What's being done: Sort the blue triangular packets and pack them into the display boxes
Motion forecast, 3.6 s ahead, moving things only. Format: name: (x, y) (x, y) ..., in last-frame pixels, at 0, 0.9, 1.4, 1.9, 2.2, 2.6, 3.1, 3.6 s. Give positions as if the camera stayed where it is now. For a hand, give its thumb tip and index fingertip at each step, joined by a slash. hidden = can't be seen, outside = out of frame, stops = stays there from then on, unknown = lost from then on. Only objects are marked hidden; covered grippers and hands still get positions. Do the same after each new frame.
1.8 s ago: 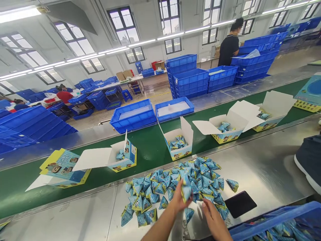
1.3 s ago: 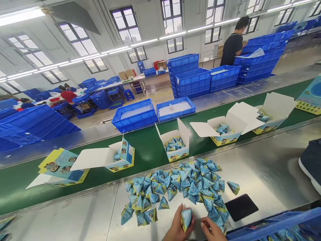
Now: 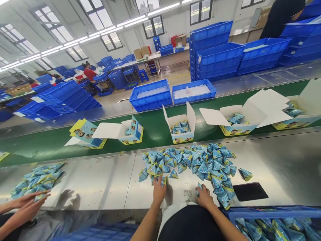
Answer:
blue triangular packet: (164, 181) (171, 195) (169, 202) (164, 191) (164, 199) (174, 209) (176, 199) (172, 200)
blue triangular packet: (199, 187) (202, 194) (201, 196) (219, 203) (220, 217) (205, 227) (205, 216) (214, 204)
left hand: (162, 185)/(162, 177) (169, 199)/(168, 193) (170, 200)/(172, 199) (164, 180)/(167, 188) (165, 196)/(167, 204) (175, 194)/(178, 203) (173, 184)/(178, 194) (174, 184)/(179, 195)
right hand: (200, 198)/(196, 190) (205, 197)/(203, 191) (196, 197)/(199, 197) (209, 197)/(215, 202) (218, 214)/(211, 221) (211, 230)/(196, 220) (201, 225)/(194, 213) (217, 205)/(204, 200)

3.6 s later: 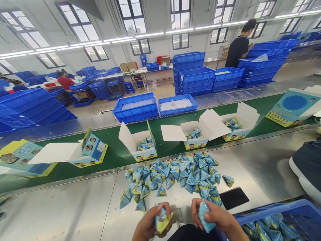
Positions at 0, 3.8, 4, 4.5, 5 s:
blue triangular packet: hidden (161, 186) (161, 190) (162, 200) (154, 208)
left hand: (164, 200)/(170, 213) (162, 195)/(164, 186) (161, 200)/(164, 190) (158, 207)/(162, 198) (153, 204)/(152, 207)
right hand: (208, 216)/(196, 214) (200, 207)/(198, 203) (196, 205)/(194, 202) (192, 187)/(189, 176) (194, 185)/(189, 180)

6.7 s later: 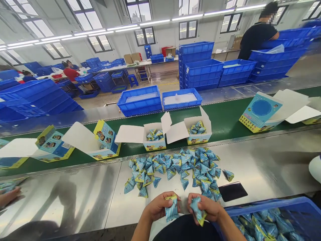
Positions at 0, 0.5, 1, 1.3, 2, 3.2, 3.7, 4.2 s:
blue triangular packet: (172, 208) (168, 210) (152, 221) (139, 214) (114, 216) (134, 208) (152, 194) hidden
blue triangular packet: (198, 210) (204, 216) (210, 224) (200, 218) (173, 216) (171, 205) (166, 201) (176, 204)
left hand: (175, 206)/(179, 204) (169, 207)/(175, 207) (156, 207)/(163, 211) (145, 206)/(150, 214) (121, 203)/(129, 214) (143, 198)/(146, 205) (157, 186)/(154, 193) (159, 138)/(160, 139)
right hand: (201, 211)/(192, 208) (207, 222)/(203, 216) (210, 222)/(203, 223) (199, 210)/(193, 218) (173, 211)/(172, 219) (168, 206)/(167, 202) (163, 189)/(166, 194) (177, 192)/(177, 195)

